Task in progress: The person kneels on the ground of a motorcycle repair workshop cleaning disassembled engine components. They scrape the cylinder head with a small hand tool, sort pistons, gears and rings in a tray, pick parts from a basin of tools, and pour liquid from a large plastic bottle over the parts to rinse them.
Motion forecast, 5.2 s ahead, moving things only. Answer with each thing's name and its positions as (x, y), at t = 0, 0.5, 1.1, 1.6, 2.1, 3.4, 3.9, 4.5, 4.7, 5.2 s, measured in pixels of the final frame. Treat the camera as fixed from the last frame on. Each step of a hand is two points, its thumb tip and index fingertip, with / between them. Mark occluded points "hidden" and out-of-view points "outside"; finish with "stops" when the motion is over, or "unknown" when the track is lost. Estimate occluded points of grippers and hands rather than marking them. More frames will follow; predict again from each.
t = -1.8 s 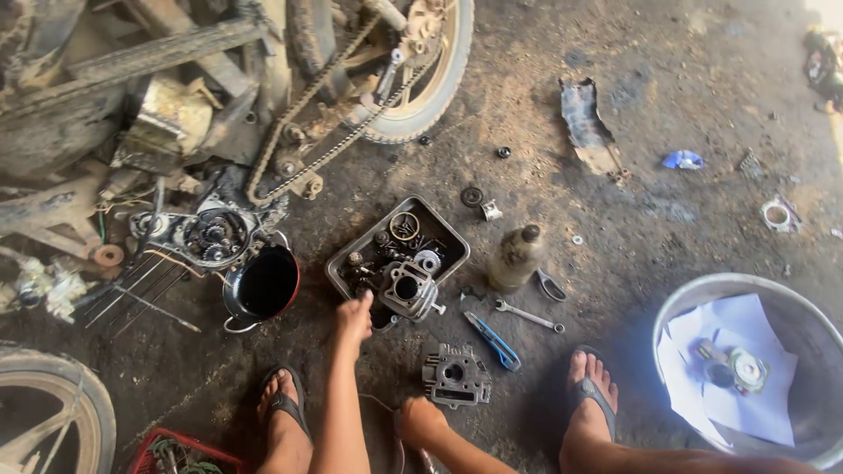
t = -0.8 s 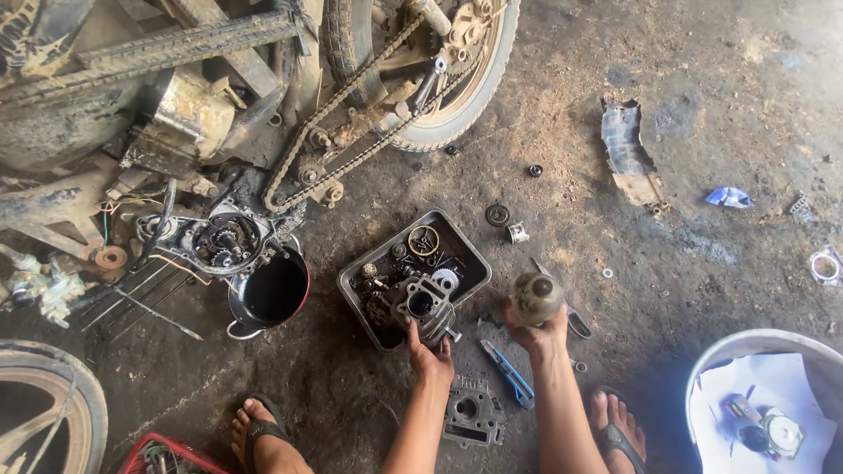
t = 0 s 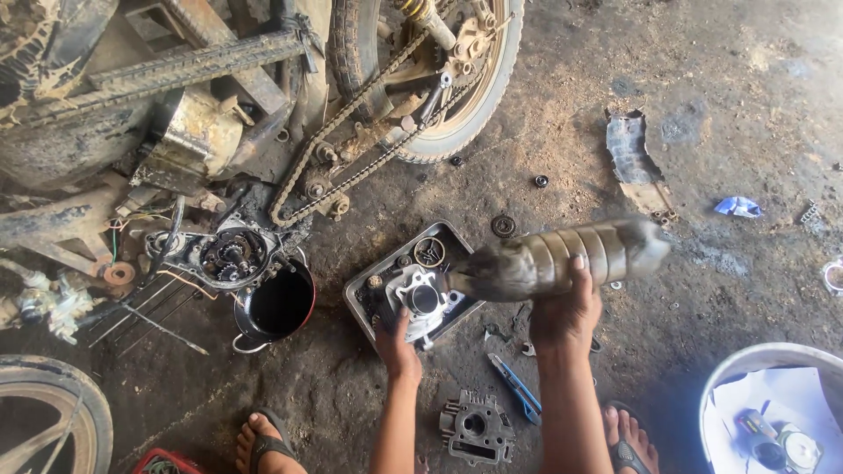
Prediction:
finned metal engine cylinder block: (416, 302) (397, 287) (392, 284) (386, 286) (389, 291) (392, 289) (388, 290) (390, 290) stops
large dirty plastic bottle: (560, 261) (523, 266) (512, 279) (502, 279) (510, 278) (514, 300) (523, 303) (519, 302) (522, 305) (535, 300)
left hand: (405, 312)/(395, 305) (407, 307)/(376, 291) (403, 307)/(376, 290) (388, 304)/(367, 291) (366, 309)/(384, 293) (387, 310)/(372, 285) (375, 320)/(378, 297) (394, 318)/(385, 284) (392, 318)/(386, 285) (387, 317)/(382, 287)
right hand: (580, 263)/(580, 241) (485, 295)/(516, 262) (478, 320)/(491, 290) (467, 318)/(485, 283) (474, 313)/(493, 284) (473, 333)/(476, 311) (471, 341)/(477, 313) (472, 338)/(478, 314) (472, 337)/(477, 315) (486, 327)/(483, 310)

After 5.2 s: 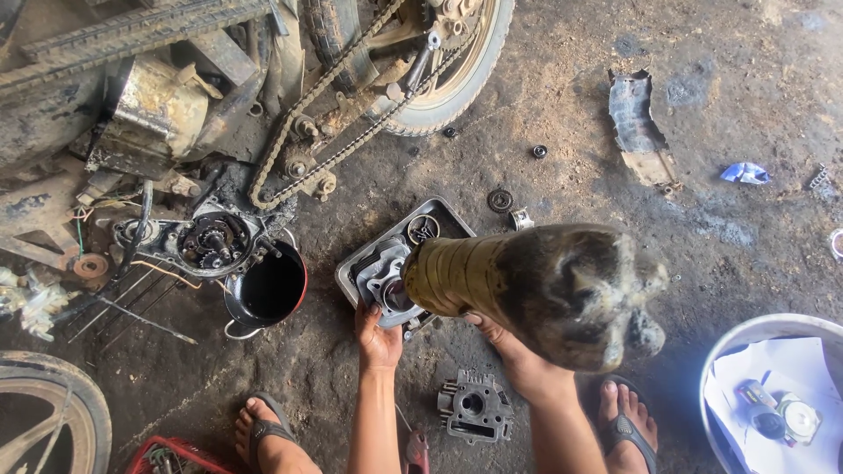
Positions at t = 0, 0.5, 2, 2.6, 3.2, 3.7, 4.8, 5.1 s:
finned metal engine cylinder block: (385, 283) (385, 286) (376, 293) (381, 288) (375, 299) (381, 302) (379, 284) (387, 275)
large dirty plastic bottle: (532, 291) (521, 286) (508, 281) (507, 292) (517, 273) (518, 272) (506, 280) (499, 279)
left hand: (378, 307)/(372, 274) (373, 309)/(375, 285) (356, 311)/(362, 287) (361, 307)/(367, 285) (347, 312)/(363, 291) (357, 310)/(383, 292) (356, 303)/(368, 287) (373, 296)/(370, 281)
right hand: (480, 321)/(476, 303) (476, 321)/(466, 309) (464, 315)/(471, 295) (463, 315)/(460, 301) (470, 305)/(487, 281) (469, 316)/(484, 285) (467, 323)/(480, 293) (458, 324)/(475, 288)

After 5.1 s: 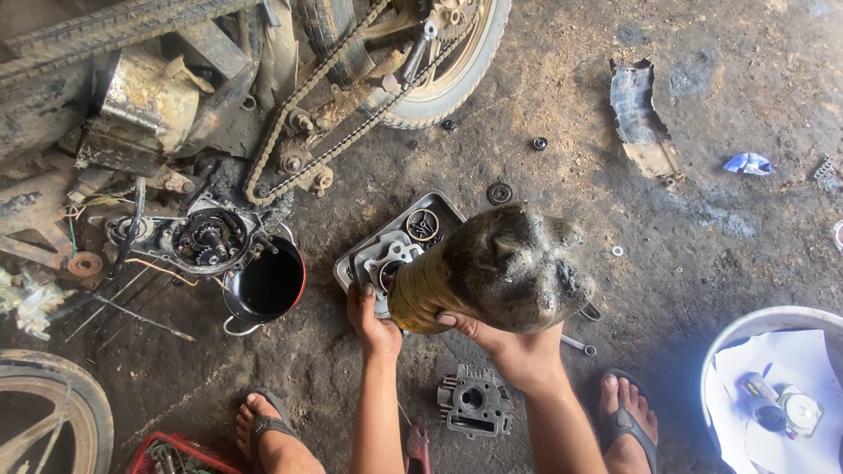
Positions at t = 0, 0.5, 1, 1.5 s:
finned metal engine cylinder block: (383, 270) (391, 281) (401, 284) (382, 280)
large dirty plastic bottle: (493, 273) (513, 276) (521, 266) (492, 268)
left hand: (369, 291)/(367, 276) (403, 298)/(387, 280) (387, 297)/(385, 278) (365, 295)/(379, 282)
right hand: (451, 319)/(469, 281) (468, 311)/(479, 289) (475, 303)/(498, 275) (461, 310)/(475, 282)

